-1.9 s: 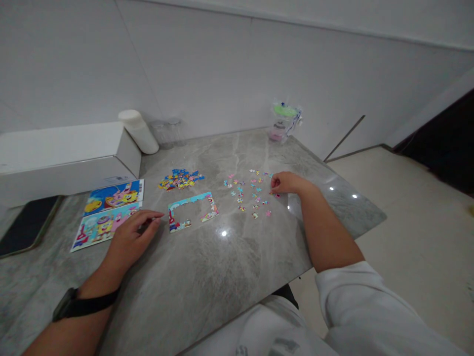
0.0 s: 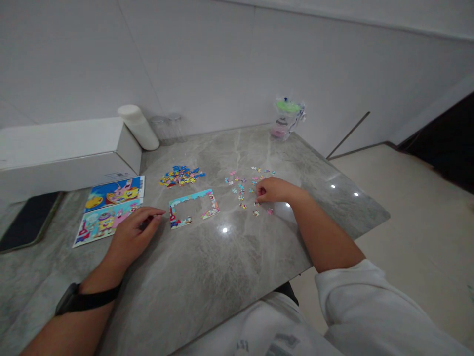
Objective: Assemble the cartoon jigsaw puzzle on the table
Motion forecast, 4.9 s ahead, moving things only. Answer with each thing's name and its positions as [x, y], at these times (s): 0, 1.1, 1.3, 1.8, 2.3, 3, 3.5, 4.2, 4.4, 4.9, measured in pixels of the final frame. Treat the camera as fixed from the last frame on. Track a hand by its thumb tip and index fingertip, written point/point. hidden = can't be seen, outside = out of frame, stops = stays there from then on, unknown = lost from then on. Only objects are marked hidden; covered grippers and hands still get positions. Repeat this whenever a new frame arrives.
multicolored puzzle edge piece: [257, 200] [238, 202] [222, 205] [200, 206] [197, 208] [198, 217] stops
left hand: [161, 217]/[164, 215] [162, 217]/[169, 214] [165, 219]/[171, 216] [195, 219]/[195, 208] [196, 219]/[197, 212] [196, 222]/[196, 215] [197, 223]/[197, 215] stops
right hand: [258, 201]/[262, 199] [241, 206]/[242, 202] [223, 204]/[223, 202] [198, 209]/[197, 198] [198, 213]/[197, 203] [215, 201]/[212, 202] [216, 201]/[213, 202] [221, 208]/[217, 207] stops

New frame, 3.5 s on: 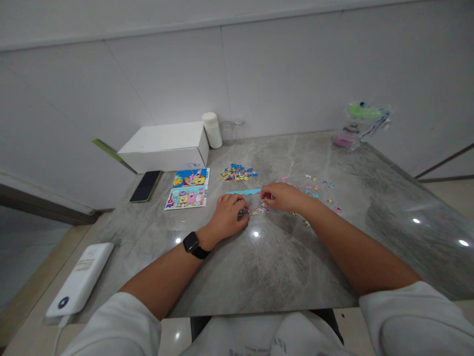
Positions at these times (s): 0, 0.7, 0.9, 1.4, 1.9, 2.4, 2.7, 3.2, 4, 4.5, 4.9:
pale patterned puzzle edge piece: [307, 223] [307, 223] [307, 223] [307, 223] [307, 223] [307, 223] [307, 223] [306, 220] [247, 199] [245, 213] [244, 213]
left hand: [248, 217]/[248, 210] [249, 215]/[250, 211] [249, 215]/[250, 211] [249, 214]/[250, 211] [251, 213]/[252, 212] [254, 217]/[254, 215] [249, 209]/[249, 208] [235, 197]/[236, 193] [234, 210]/[236, 206] [239, 216]/[241, 213] [239, 215]/[241, 213]
right hand: [266, 201]/[263, 202] [269, 209]/[265, 207] [269, 209]/[265, 207] [271, 209]/[265, 207] [282, 189]/[278, 186] [306, 203]/[303, 203] [311, 220]/[307, 218] [309, 227]/[307, 226] [248, 200]/[249, 200] [245, 210]/[243, 211] [244, 211]/[243, 211]

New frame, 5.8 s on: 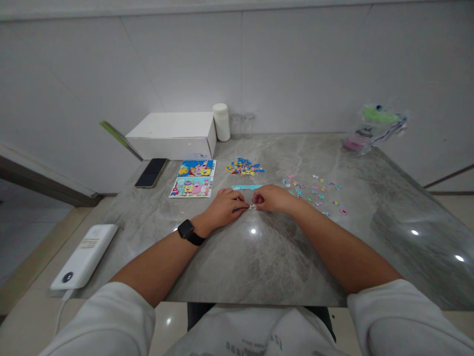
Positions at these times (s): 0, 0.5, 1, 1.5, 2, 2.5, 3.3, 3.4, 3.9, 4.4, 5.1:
left hand: [246, 210]/[249, 209] [247, 209]/[250, 209] [231, 195]/[231, 187] [235, 205]/[236, 190] [236, 208]/[237, 194] [236, 208]/[235, 199] [235, 208]/[235, 200] [235, 208]/[235, 200] [236, 208]/[235, 201] [237, 209]/[235, 201] [240, 210]/[237, 200]
right hand: [258, 207]/[255, 205] [257, 207]/[255, 205] [276, 192]/[271, 186] [272, 203]/[269, 194] [273, 206]/[270, 196] [274, 206]/[269, 193] [274, 204]/[270, 195] [274, 206]/[270, 196] [273, 205]/[268, 196] [274, 206]/[268, 197] [275, 207]/[271, 199]

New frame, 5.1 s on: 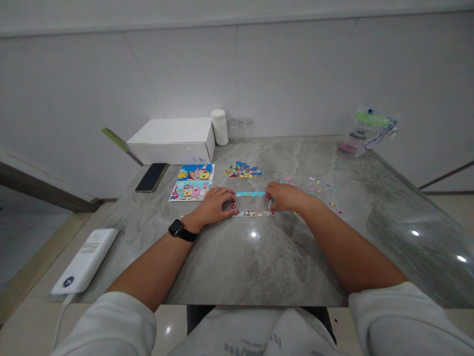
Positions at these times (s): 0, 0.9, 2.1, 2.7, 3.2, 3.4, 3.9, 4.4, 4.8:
light blue puzzle piece: hidden hidden hidden hidden hidden [289, 195] [288, 195] [254, 180] [240, 193]
left hand: [238, 213]/[236, 203] [235, 207]/[235, 201] [227, 193]/[229, 189] [227, 193]/[229, 189] [227, 193]/[229, 190] [227, 193]/[229, 192] [230, 197]/[232, 196] [233, 199]/[235, 197] [237, 197]/[237, 197]
right hand: [273, 210]/[269, 201] [272, 206]/[268, 199] [322, 185]/[321, 175] [303, 197]/[297, 196] [302, 201]/[297, 201] [297, 198]/[293, 196] [294, 199]/[289, 197] [252, 184]/[253, 182] [241, 194]/[244, 192]

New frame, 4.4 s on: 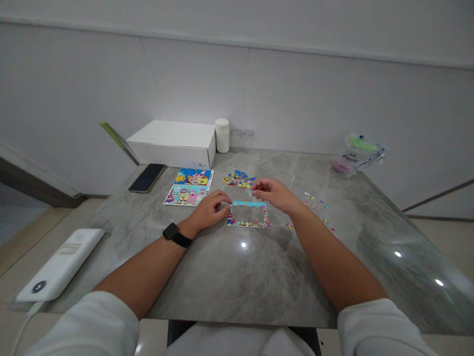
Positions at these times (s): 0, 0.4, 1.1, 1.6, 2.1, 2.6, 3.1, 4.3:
light blue puzzle piece: [253, 191] [238, 202] [236, 201] [237, 204] [235, 204] [236, 203] [235, 206] [232, 208]
right hand: [251, 194]/[252, 192] [239, 203]/[242, 201] [239, 206]/[239, 200] [240, 202]/[241, 196] [237, 209]/[237, 201] [240, 206]/[237, 204] [239, 207]/[236, 208] [236, 210]/[234, 210]

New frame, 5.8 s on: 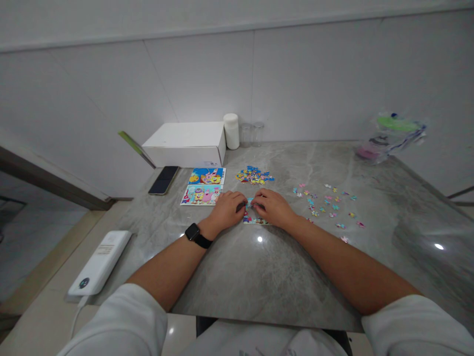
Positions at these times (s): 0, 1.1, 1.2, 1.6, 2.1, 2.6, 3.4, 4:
left hand: [243, 208]/[248, 206] [240, 200]/[245, 200] stops
right hand: [255, 206]/[251, 206] [325, 176]/[320, 175] [332, 185]/[326, 183] [353, 189]/[346, 185] [362, 187]/[356, 182] [375, 188]/[366, 182] [357, 200]/[352, 198] [355, 203]/[353, 201]

